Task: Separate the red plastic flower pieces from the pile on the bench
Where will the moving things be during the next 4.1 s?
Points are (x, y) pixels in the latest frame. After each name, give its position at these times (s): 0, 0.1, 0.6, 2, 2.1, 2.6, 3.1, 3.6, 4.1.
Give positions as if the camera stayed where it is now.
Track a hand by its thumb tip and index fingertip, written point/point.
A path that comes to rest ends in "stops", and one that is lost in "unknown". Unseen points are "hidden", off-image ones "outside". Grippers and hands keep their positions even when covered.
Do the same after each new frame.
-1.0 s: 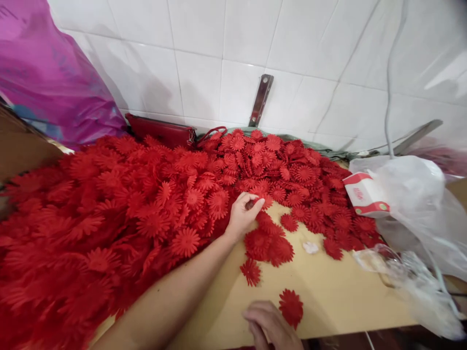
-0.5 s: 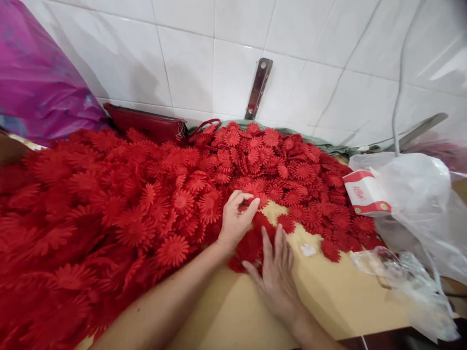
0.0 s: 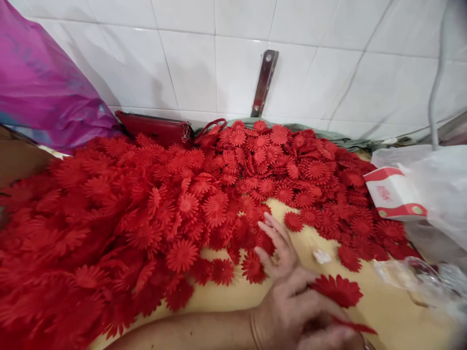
stack of red plastic flower pieces: (337, 290) (353, 314) (288, 231) (281, 212) (282, 212) (275, 214) (289, 209) (284, 213) (268, 208)
left hand: outside/(354, 325) outside/(360, 345) (289, 235)/(287, 238) (280, 220)/(271, 205) (281, 221)/(276, 212) (284, 219)/(272, 223) (269, 209)/(260, 206) (277, 217)/(275, 210) (269, 213)/(266, 214)
right hand: (260, 245)/(261, 221) (272, 233)/(270, 213) (287, 215)/(280, 208) (283, 217)/(288, 205) (282, 217)/(290, 207) (284, 218)/(281, 216) (291, 212)/(295, 210) (284, 216)/(289, 207) (286, 216)/(286, 213)

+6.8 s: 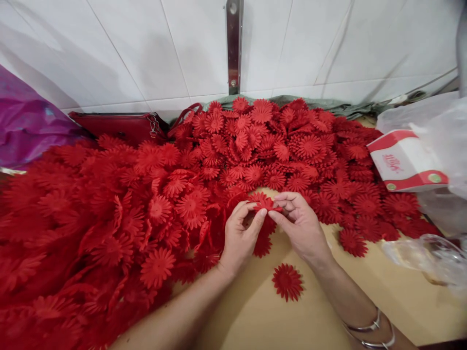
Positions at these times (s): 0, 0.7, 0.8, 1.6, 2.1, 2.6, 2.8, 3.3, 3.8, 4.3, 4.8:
stack of red plastic flower pieces: (264, 203) (284, 198) (291, 195) (282, 197) (263, 204) (263, 203) (262, 204) (276, 208) (260, 204) (261, 208) (281, 199)
left hand: (265, 210)/(265, 209) (264, 208)/(258, 216) (263, 208)/(257, 215) (254, 207)/(252, 205) (261, 210)/(259, 216) (267, 212)/(264, 214) (266, 211)/(265, 215) (246, 203)/(250, 195) (262, 208)/(251, 198) (270, 214)/(260, 214) (250, 204)/(238, 194)
right hand: (268, 210)/(275, 201) (283, 203)/(287, 201) (287, 200)/(293, 196) (279, 206)/(275, 199) (268, 215)/(270, 206) (271, 210)/(276, 201) (270, 211)/(274, 202) (277, 211)/(275, 203) (275, 211)/(276, 203) (273, 212)/(272, 210) (286, 201)/(291, 197)

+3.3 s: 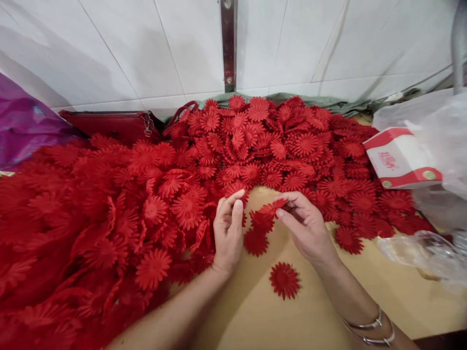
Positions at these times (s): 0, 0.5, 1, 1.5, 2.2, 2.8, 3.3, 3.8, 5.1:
stack of red plastic flower pieces: (273, 207) (257, 203) (258, 207) (278, 198) (267, 202) (261, 205) (263, 205) (266, 205) (250, 202)
left hand: (243, 202)/(247, 194) (259, 207)/(247, 197) (267, 213)/(257, 213) (247, 204)/(235, 193) (262, 211)/(263, 211) (261, 209)/(256, 215) (241, 209)/(247, 201) (260, 216)/(260, 202) (253, 204)/(247, 212)
right hand: (274, 210)/(272, 202) (272, 211)/(273, 202) (269, 211)/(269, 209) (283, 200)/(288, 196) (269, 208)/(274, 198) (273, 207)/(275, 207) (279, 216)/(272, 203) (275, 208)/(276, 199) (276, 209)/(270, 201)

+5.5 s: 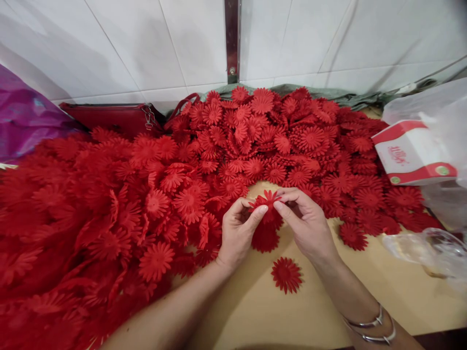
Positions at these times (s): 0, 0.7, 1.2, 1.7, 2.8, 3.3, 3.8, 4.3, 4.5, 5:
stack of red plastic flower pieces: (267, 202) (283, 195) (263, 203) (263, 202) (285, 196) (279, 200) (295, 201) (295, 201) (292, 198) (303, 202)
left hand: (269, 207)/(258, 213) (257, 211)/(252, 205) (268, 209)/(259, 195) (267, 206)/(251, 197) (256, 215)/(257, 207) (269, 230)/(274, 222) (279, 232)/(291, 223) (276, 232)/(279, 229) (291, 243)/(287, 221) (281, 224)/(276, 222)
right hand: (275, 204)/(277, 205) (288, 193)/(293, 191) (275, 204)/(274, 203) (279, 201)/(277, 197) (284, 195)/(291, 186) (279, 203)/(282, 191) (300, 191)/(301, 189) (310, 216)/(305, 203) (299, 207)/(290, 202) (319, 221)/(319, 211)

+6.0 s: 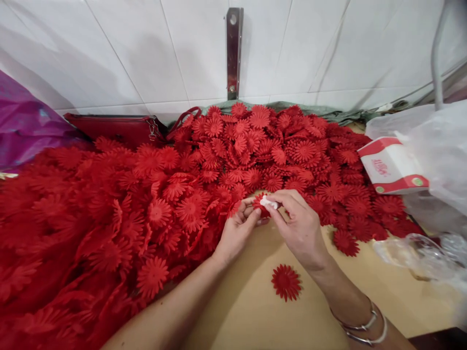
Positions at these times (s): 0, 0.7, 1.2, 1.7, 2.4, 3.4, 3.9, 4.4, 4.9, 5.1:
small white tissue wad: (269, 203) (272, 202) (270, 207) (277, 202) (294, 193) (274, 206) (269, 204) (276, 202) (292, 206) (313, 234)
left hand: (263, 208)/(261, 201) (265, 209)/(263, 201) (269, 211)/(267, 203) (263, 207)/(260, 198) (267, 210)/(263, 210) (276, 219)/(270, 202) (274, 218)/(270, 201) (273, 216)/(270, 199) (271, 213)/(267, 198) (270, 213)/(266, 198)
right hand: (272, 204)/(265, 201) (276, 204)/(271, 197) (273, 209)/(265, 203) (276, 206)/(272, 198) (293, 197)/(294, 190) (278, 205)/(276, 203) (274, 210)/(266, 207) (279, 205)/(274, 198) (294, 207)/(291, 202) (309, 236)/(312, 239)

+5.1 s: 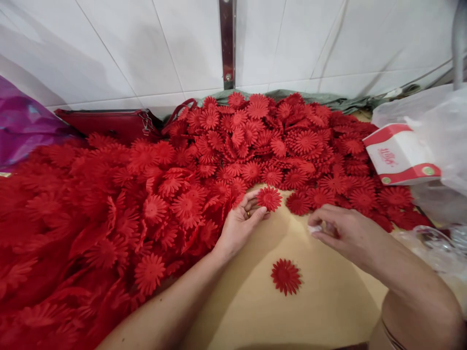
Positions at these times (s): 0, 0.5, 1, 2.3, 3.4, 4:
red plastic flower piece: (269, 198) (275, 202) (275, 206) (271, 204) (276, 207) (274, 213)
left hand: (269, 208)/(266, 192) (271, 209)/(269, 193) (272, 211)/(261, 209) (269, 207)/(263, 194) (272, 211)/(272, 199) (266, 205)/(270, 209)
right hand: (311, 231)/(313, 234) (273, 213)/(274, 189) (273, 212)/(272, 200) (272, 213)/(268, 197) (274, 213)/(271, 207) (271, 226)/(268, 193)

